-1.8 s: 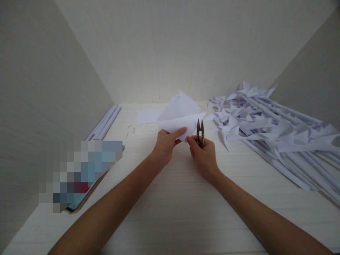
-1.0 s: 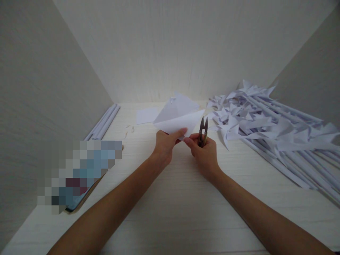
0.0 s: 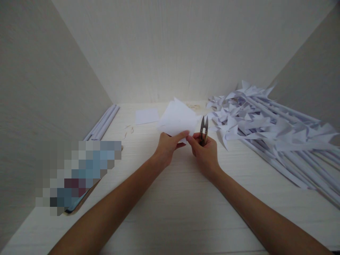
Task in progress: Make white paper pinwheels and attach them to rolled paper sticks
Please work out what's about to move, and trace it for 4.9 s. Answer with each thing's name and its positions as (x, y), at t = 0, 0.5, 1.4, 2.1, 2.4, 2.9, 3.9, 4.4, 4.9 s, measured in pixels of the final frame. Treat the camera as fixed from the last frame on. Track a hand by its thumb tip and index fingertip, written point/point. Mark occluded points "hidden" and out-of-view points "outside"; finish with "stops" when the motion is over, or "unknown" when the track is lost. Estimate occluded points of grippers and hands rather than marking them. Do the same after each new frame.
white paper square with slits: (178, 119) (160, 107) (165, 113) (164, 114) (170, 112) (189, 117) (186, 123) (185, 128) (179, 117)
metal thread snips: (204, 131) (184, 138) (184, 136) (184, 137) (196, 132) (207, 130) (216, 126) (218, 126) (203, 131)
left hand: (190, 131)/(186, 130) (176, 115)/(174, 116) (180, 120)/(176, 120) (179, 120)/(175, 121) (185, 122)/(180, 120) (177, 120)/(174, 123) (186, 138)/(185, 128) (190, 138)/(186, 136) (189, 127)/(185, 127)
right hand: (187, 135)/(190, 139) (186, 137)/(185, 152) (187, 137)/(186, 153) (186, 137)/(187, 154) (188, 136)/(187, 141) (192, 133)/(196, 137) (198, 129)/(203, 134) (201, 129)/(207, 135) (185, 139)/(186, 140)

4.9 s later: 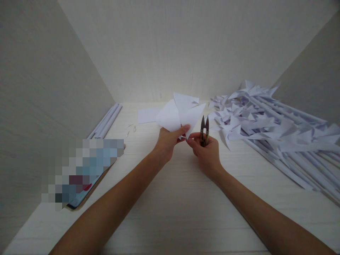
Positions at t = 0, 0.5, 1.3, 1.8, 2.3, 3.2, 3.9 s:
white paper square with slits: (181, 116) (183, 119) (181, 123) (180, 123) (166, 112) (167, 115) (174, 142)
metal thread snips: (205, 131) (206, 131) (205, 130) (206, 130) (186, 138) (185, 139) (158, 113)
left hand: (191, 126)/(186, 126) (194, 130)/(190, 129) (190, 127)/(187, 128) (189, 126)/(185, 127) (177, 114)/(175, 114) (177, 117)/(174, 116) (174, 151)/(179, 162)
right hand: (186, 138)/(188, 140) (187, 136)/(192, 141) (189, 134)/(190, 138) (190, 133)/(191, 138) (188, 136)/(185, 150) (187, 136)/(184, 151) (159, 114)/(160, 116)

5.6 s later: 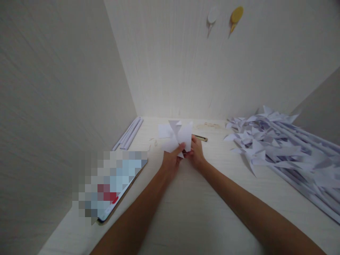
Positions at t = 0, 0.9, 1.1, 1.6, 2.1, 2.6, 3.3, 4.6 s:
white paper square with slits: (177, 138) (178, 139) (179, 139) (185, 138) (186, 141) (185, 144) (191, 140) (185, 136)
left hand: (188, 143)/(184, 143) (188, 147)/(183, 146) (188, 147)/(183, 149) (193, 150)/(186, 145) (195, 152)/(189, 151) (193, 151)/(188, 151) (186, 148)/(183, 146) (190, 148)/(186, 147)
right hand: (183, 135)/(179, 142) (188, 152)/(188, 154) (187, 156)/(187, 156) (190, 157)/(189, 152) (196, 164)/(194, 157) (189, 161)/(195, 165) (203, 150)/(203, 153) (187, 164)/(190, 165)

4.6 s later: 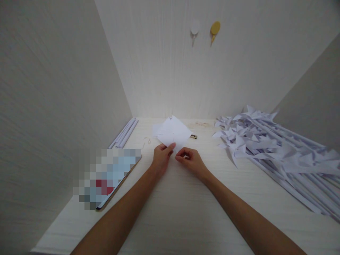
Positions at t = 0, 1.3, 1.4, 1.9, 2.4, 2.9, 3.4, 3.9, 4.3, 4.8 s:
white paper square with slits: (173, 133) (177, 137) (177, 137) (178, 138) (182, 137) (175, 134) (176, 136) (170, 133) (178, 136) (179, 132)
left hand: (177, 143)/(174, 143) (182, 147)/(180, 147) (181, 147)/(179, 147) (182, 147)/(179, 152) (187, 150)/(182, 145) (182, 146)/(179, 144) (181, 146)/(178, 143) (177, 142)/(174, 141) (180, 144)/(178, 142) (174, 143)/(172, 143)
right hand: (176, 157)/(178, 158) (181, 149)/(181, 156) (180, 150)/(181, 155) (179, 151)/(178, 158) (182, 156)/(181, 152) (177, 156)/(177, 154) (176, 155)/(177, 159) (175, 157)/(180, 154) (177, 154)/(176, 153) (190, 143)/(192, 148)

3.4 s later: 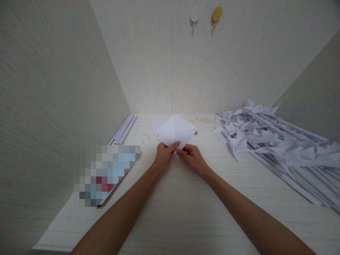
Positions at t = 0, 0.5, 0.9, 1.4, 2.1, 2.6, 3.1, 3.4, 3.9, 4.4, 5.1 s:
white paper square with slits: (176, 132) (170, 129) (178, 132) (179, 128) (172, 129) (173, 131) (171, 134) (187, 190) (183, 186) (173, 134) (178, 134)
left hand: (181, 141)/(178, 139) (177, 138)/(174, 137) (180, 140)/(178, 138) (175, 139)/(172, 139) (179, 142)/(177, 140) (181, 143)/(177, 141) (172, 152)/(174, 149) (168, 197)/(184, 191) (162, 197)/(181, 188) (178, 144)/(181, 142) (184, 145)/(181, 142)
right hand: (177, 151)/(177, 155) (176, 153)/(180, 150) (177, 150)/(176, 149) (191, 138)/(192, 143) (178, 148)/(181, 150) (179, 147)/(182, 152) (182, 145)/(186, 149) (156, 139)/(159, 140) (153, 138)/(152, 138) unknown

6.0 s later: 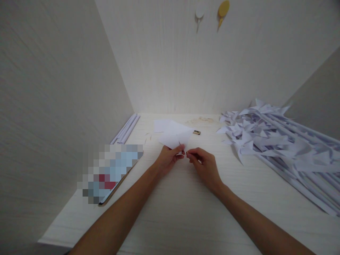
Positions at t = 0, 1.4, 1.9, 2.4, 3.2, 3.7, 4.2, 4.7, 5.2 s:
white paper square with slits: (176, 135) (178, 139) (179, 140) (179, 142) (180, 146) (188, 147) (193, 154) stops
small thin pin: (186, 154) (188, 154) (188, 154) (187, 153) (190, 151) (198, 152) (197, 153) (194, 154) (193, 157)
left hand: (187, 146)/(183, 146) (190, 149)/(185, 149) (190, 149)/(186, 150) (189, 148)/(185, 148) (180, 144)/(172, 137) (179, 153)/(181, 152) (187, 158)/(189, 161) (190, 160)/(189, 155) (191, 161)/(190, 157)
right hand: (189, 155)/(186, 156) (190, 155)/(187, 156) (190, 154)/(186, 156) (189, 154)/(192, 147) (192, 152)/(190, 151) (200, 152)/(199, 151) (201, 154)/(197, 154) (195, 154)/(197, 154) (195, 156)/(194, 160)

